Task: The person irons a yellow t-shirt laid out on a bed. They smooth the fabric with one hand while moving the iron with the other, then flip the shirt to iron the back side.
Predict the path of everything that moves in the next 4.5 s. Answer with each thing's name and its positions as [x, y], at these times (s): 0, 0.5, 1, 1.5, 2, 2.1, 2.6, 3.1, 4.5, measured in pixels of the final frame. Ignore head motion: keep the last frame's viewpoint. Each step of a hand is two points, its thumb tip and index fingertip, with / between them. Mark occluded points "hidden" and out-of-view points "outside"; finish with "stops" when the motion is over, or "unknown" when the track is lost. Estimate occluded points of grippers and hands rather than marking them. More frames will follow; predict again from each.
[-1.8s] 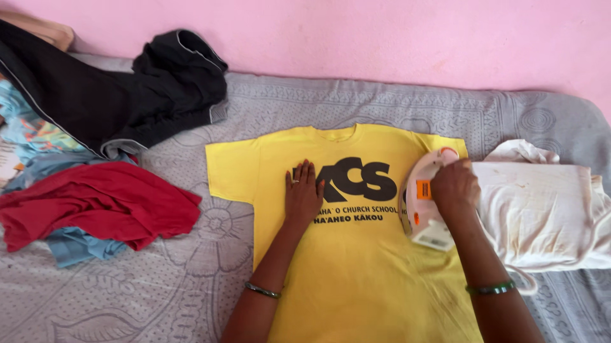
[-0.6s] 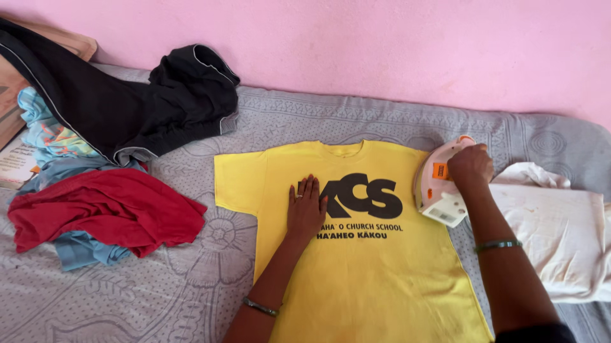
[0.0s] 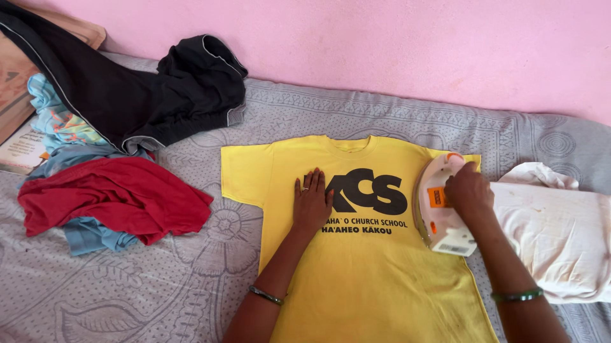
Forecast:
white and orange iron: [444, 205] [434, 174] [433, 232] [402, 171] [414, 246] [408, 234] [357, 179] [390, 243] [371, 255]
left hand: [332, 191]/[320, 172] [330, 190]/[319, 172] [330, 190]/[319, 172] [329, 189]/[318, 170] [331, 189]/[319, 169] [330, 188]/[318, 169] [319, 183]/[305, 165] [255, 168]/[241, 154] [231, 170]/[230, 155]
right hand: [451, 178]/[470, 173] [437, 150]/[456, 144] [434, 204]/[455, 202] [407, 150]/[418, 140] [418, 224]/[433, 213] [413, 212]/[424, 201] [363, 162]/[368, 146] [375, 220]/[397, 210] [355, 233]/[382, 224]

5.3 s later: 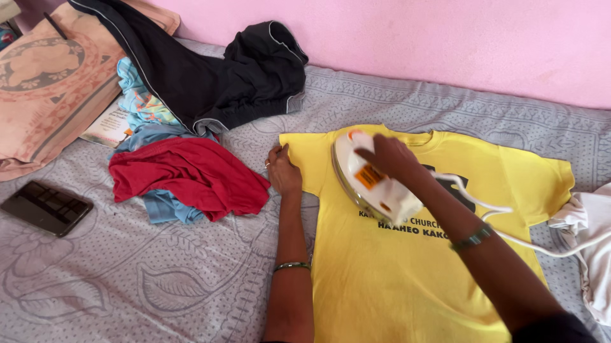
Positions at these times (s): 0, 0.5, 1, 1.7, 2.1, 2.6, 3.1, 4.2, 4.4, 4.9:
white and orange iron: [373, 177] [375, 215] [318, 150] [293, 156] [354, 202] [338, 156] [380, 187] [417, 197] [453, 261] [439, 212]
left hand: [287, 162]/[287, 145] [285, 161]/[286, 143] [257, 147]/[254, 134] [246, 140]/[244, 129] [248, 145]/[244, 134] [289, 162]/[279, 141] [286, 166]/[277, 143] [290, 157]/[288, 144] [289, 159]/[288, 144] [288, 162]/[288, 144]
right hand: [357, 153]/[378, 155] [360, 189]/[385, 184] [299, 132]/[315, 123] [272, 138]/[292, 127] [333, 184]/[355, 176] [320, 130]/[344, 127] [364, 161]/[387, 158] [402, 177]/[415, 169] [434, 243]/[443, 218] [427, 202]/[448, 186]

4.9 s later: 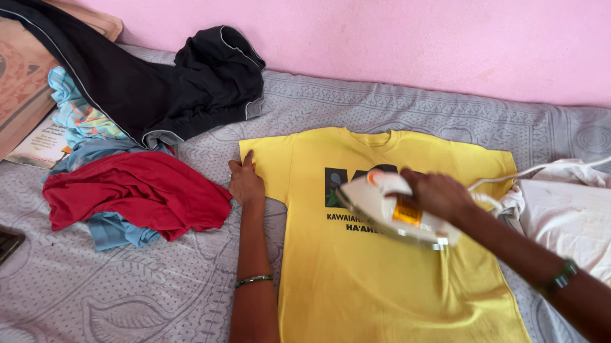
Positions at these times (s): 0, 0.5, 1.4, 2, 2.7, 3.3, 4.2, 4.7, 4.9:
white and orange iron: [401, 210] [409, 150] [485, 291] [431, 194] [531, 341] outside [595, 226] stops
right hand: [389, 201]/[407, 184] [395, 126]/[419, 124] [474, 258]/[506, 258] [413, 171]/[435, 171] [519, 332]/[515, 305] outside outside [592, 192]/[577, 174] [604, 190]/[597, 180]

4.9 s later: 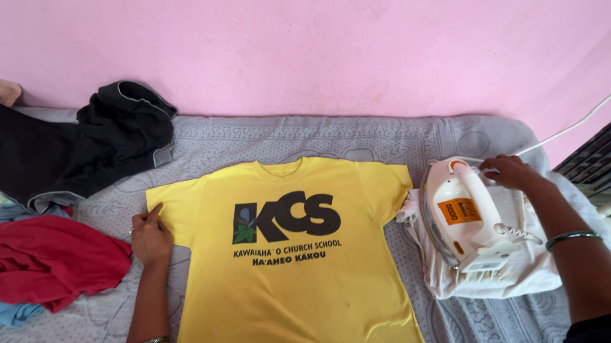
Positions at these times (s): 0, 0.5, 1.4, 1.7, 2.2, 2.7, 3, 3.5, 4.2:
yellow t-shirt: [291, 255] [291, 255] [291, 255] [291, 255] [291, 255] [290, 264] [291, 296] [292, 248] [283, 156]
left hand: [158, 222]/[160, 205] [159, 224]/[162, 208] [160, 224]/[163, 208] [161, 223]/[162, 207] [214, 192]/[203, 167] [207, 192]/[197, 181] [183, 270]/[191, 230] [203, 166]/[198, 155] [190, 196]/[192, 186]
right hand: [487, 177]/[482, 168] [521, 166]/[518, 168] [531, 190]/[525, 175] [572, 191]/[573, 185] [374, 143]/[373, 139] [358, 174]/[359, 167] [380, 251]/[371, 215] [366, 149]/[374, 149] [361, 173]/[365, 165]

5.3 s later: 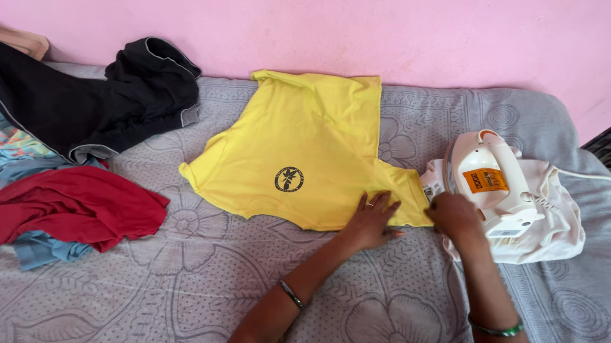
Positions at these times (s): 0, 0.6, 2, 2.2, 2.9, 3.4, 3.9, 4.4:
white and orange iron: [489, 185] [487, 183] [402, 226] [395, 210] [401, 237] [387, 170] [397, 235] [385, 199]
yellow t-shirt: [313, 154] [313, 154] [313, 154] [313, 154] [313, 154] [313, 154] [313, 154] [299, 155]
left hand: [401, 236]/[397, 201] [404, 241]/[407, 206] [345, 176]/[349, 162] [342, 176]/[347, 160] [344, 186]/[348, 169] [350, 192]/[348, 176] [200, 176]/[182, 162] [187, 183]/[180, 161]
right hand: [431, 213]/[434, 215] [498, 166]/[523, 169] [406, 199]/[422, 195] [401, 182]/[412, 180] [410, 211]/[428, 204] [395, 143]/[405, 139] [398, 213]/[413, 202] [386, 173]/[401, 167]

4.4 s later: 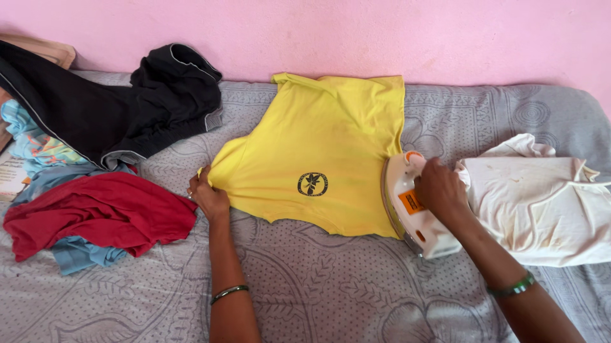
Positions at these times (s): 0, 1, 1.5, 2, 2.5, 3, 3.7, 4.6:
white and orange iron: [417, 204] [398, 207] [354, 158] [368, 205] [301, 149] [350, 217] [290, 166] [292, 216]
left hand: [215, 188]/[210, 166] [227, 178]/[204, 158] [216, 189]/[194, 154] [212, 177]/[195, 153] [213, 178]/[195, 154] [209, 181]/[190, 158] [206, 174]/[189, 159] [187, 150]/[193, 146]
right hand: [419, 177]/[434, 171] [398, 183]/[409, 166] [354, 138]/[358, 126] [370, 182]/[378, 170] [295, 131]/[298, 121] [349, 196]/[355, 180] [282, 149]/[280, 135] [288, 200]/[285, 184]

